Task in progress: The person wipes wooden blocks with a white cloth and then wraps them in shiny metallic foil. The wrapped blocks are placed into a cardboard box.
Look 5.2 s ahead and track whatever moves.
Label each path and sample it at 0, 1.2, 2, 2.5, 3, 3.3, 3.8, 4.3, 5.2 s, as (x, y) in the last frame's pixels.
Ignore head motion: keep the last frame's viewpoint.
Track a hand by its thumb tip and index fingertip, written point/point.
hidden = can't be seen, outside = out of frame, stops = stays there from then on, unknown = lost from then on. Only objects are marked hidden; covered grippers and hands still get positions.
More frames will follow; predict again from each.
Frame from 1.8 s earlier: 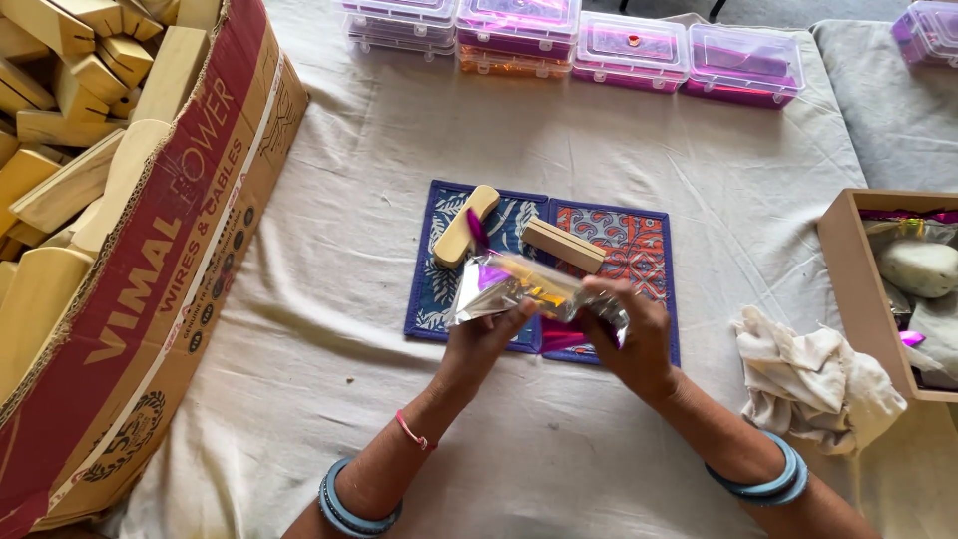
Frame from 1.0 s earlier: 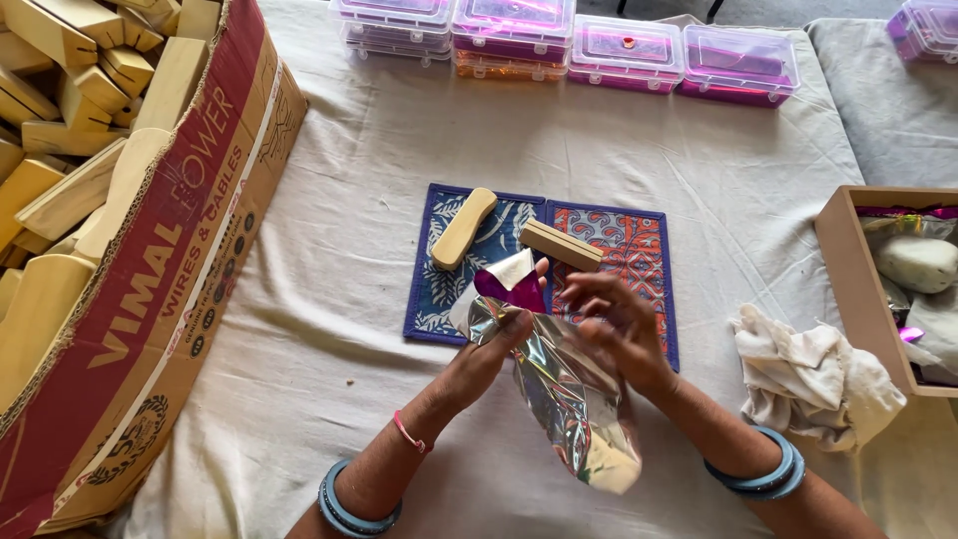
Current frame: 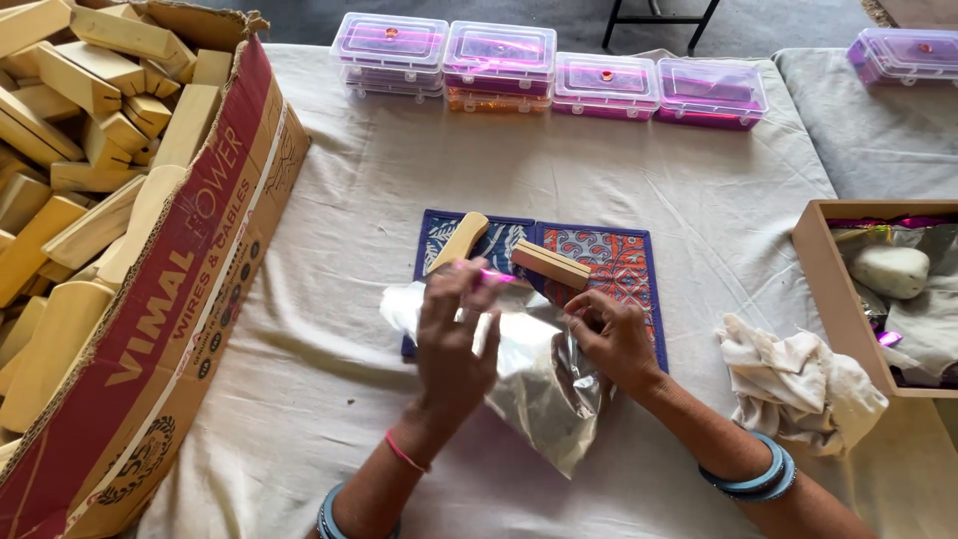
silver and magenta foil sheet: (524, 359) (562, 351) (568, 347) (554, 322) (562, 346) (576, 334) (562, 310) (575, 325) (561, 305)
grooved rectangular wooden block: (551, 264) (559, 262) (575, 263) (624, 235) (523, 255) (554, 257) (572, 265) (546, 287) (562, 275)
left hand: (490, 305)/(476, 267) (555, 364)/(534, 298) (566, 342)/(557, 293) (555, 347)/(582, 278) (562, 354)/(579, 289) (568, 361)/(577, 292) (599, 382)/(599, 330) (597, 401)/(602, 342) (587, 394)/(603, 341)
right hand: (570, 318)/(573, 312) (577, 289)/(588, 246) (586, 292)/(596, 266) (654, 248)/(661, 231) (547, 249)/(540, 237) (578, 261)/(574, 247) (594, 273)/(594, 255) (571, 297)/(566, 272) (611, 240)/(614, 221)

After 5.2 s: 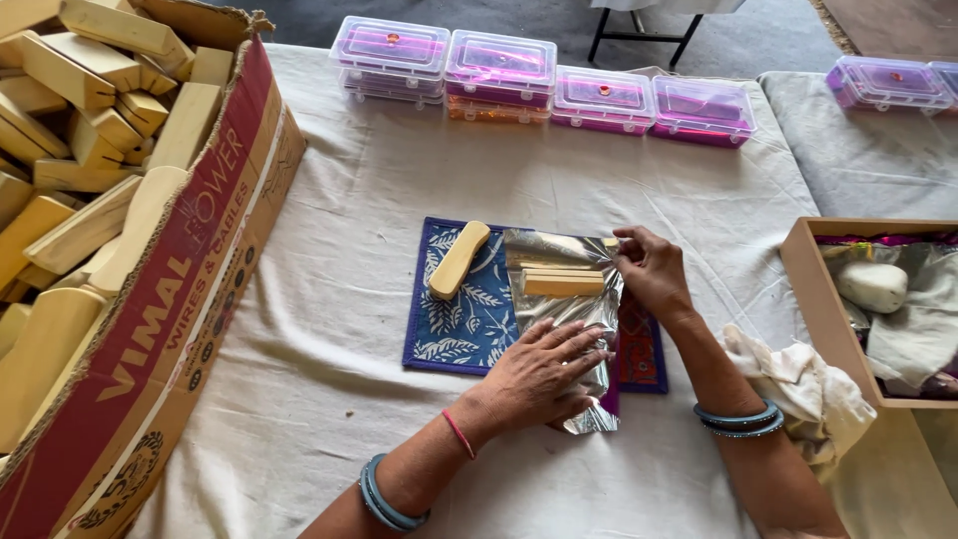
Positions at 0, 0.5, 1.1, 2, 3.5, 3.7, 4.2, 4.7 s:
silver and magenta foil sheet: (566, 314) (578, 335) (578, 343) (584, 350) (582, 345) (585, 346) (588, 350) (560, 367)
left hand: (596, 403)/(610, 350) (568, 401)/(554, 379) (581, 409)/(575, 374) (574, 404)/(572, 371) (573, 399)/(580, 366) (569, 399)/(576, 365) (573, 395)/(578, 362) (563, 306)/(564, 274)
right hand: (612, 251)/(614, 232) (610, 271)/(603, 247) (565, 289)/(564, 266) (590, 302)/(565, 267) (581, 268)/(581, 260) (579, 269)/(582, 263) (572, 290)/(573, 283) (574, 320)/(568, 297)

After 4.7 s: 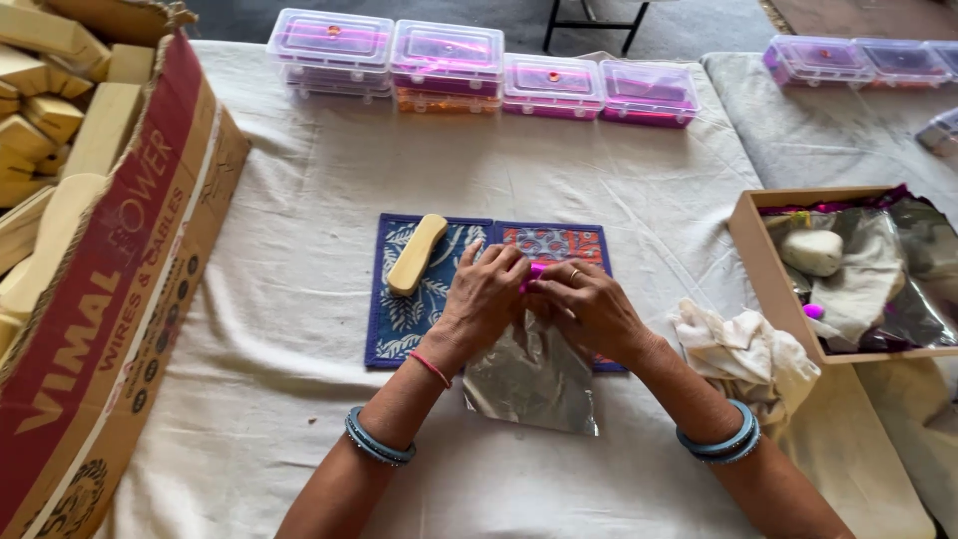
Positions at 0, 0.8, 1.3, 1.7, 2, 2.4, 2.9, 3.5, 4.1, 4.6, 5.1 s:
silver and magenta foil sheet: (530, 356) (542, 344) (541, 338) (544, 340) (547, 341) (546, 338) (548, 341) (549, 336) stops
left hand: (530, 294)/(529, 262) (524, 288)/(529, 273) (516, 260)/(498, 252) (520, 289)/(522, 258) (518, 291)/(523, 257) (523, 297)/(526, 255) (520, 285)/(525, 251) (520, 290)/(513, 261) (516, 297)/(511, 258) (515, 297)/(510, 258) (514, 296)/(514, 248)
right hand: (541, 308)/(534, 286) (575, 289)/(579, 260) (573, 291)/(578, 269) (575, 291)/(578, 268) (575, 299)/(581, 273) (574, 300)/(580, 273) stops

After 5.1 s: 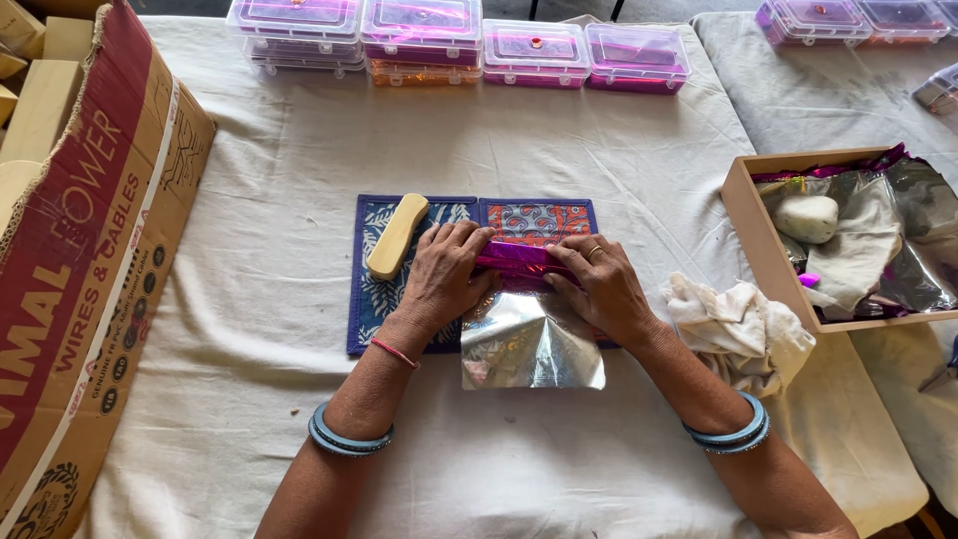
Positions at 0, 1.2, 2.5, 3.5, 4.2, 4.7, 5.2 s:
left hand: (491, 279)/(489, 230) (493, 279)/(490, 237) (494, 275)/(490, 236) (501, 284)/(493, 251) (501, 285)/(494, 264) stops

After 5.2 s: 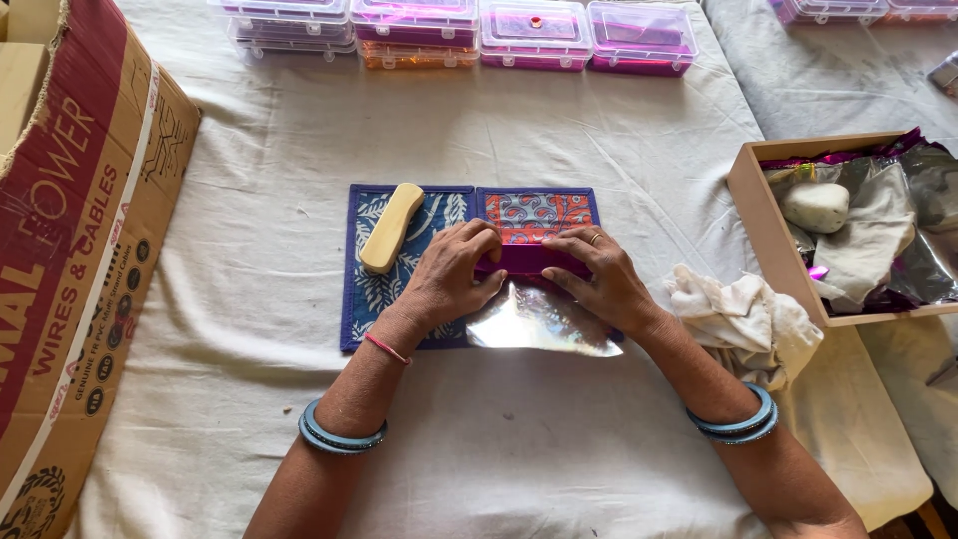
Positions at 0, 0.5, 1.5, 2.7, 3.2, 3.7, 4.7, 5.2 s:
left hand: (501, 278)/(491, 259) (498, 274)/(501, 236) (497, 276)/(502, 241) (495, 276)/(502, 246) (496, 277)/(500, 251) (509, 278)/(498, 262) (506, 282)/(506, 258) (491, 284)/(508, 259)
right hand: (546, 273)/(546, 242) (548, 278)/(545, 246) (544, 277)/(542, 248) (542, 280)/(543, 255) (549, 280)/(545, 254) (545, 287)/(549, 265) (541, 283)/(537, 253) (538, 295)/(533, 260)

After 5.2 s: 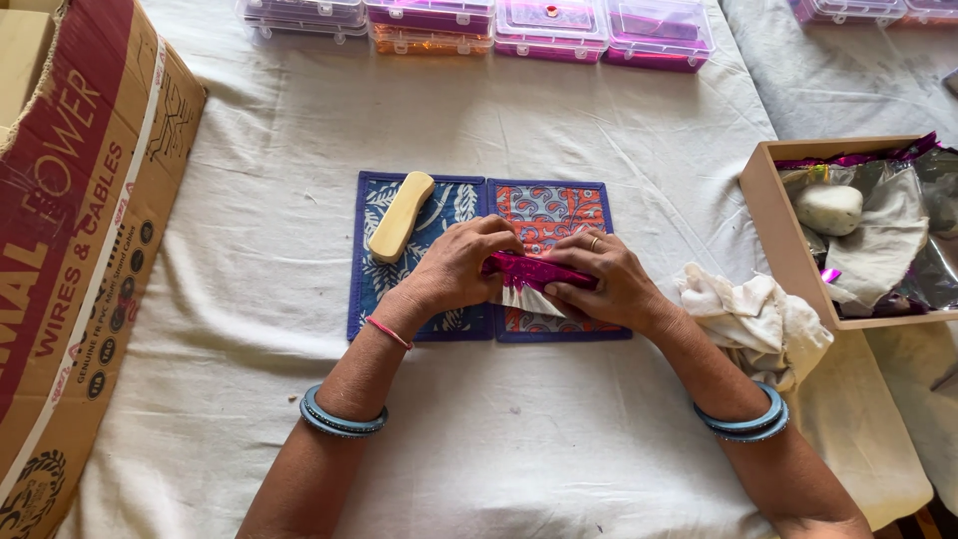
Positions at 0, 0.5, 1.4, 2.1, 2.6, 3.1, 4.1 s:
silver and magenta foil sheet: (533, 279) (532, 279) (529, 280) (528, 277) (536, 278) (533, 272) (563, 203)
left hand: (502, 277)/(520, 252) (512, 275)/(513, 255) (514, 276)/(514, 259) (510, 277)/(515, 264) (509, 288)/(520, 246) (511, 285)/(520, 258) (502, 257)/(495, 241)
right hand: (550, 289)/(546, 254) (550, 288)/(546, 262) (545, 287)/(545, 263) (548, 286)/(544, 258) (542, 297)/(538, 252) (544, 295)/(539, 260) (579, 223)/(583, 197)

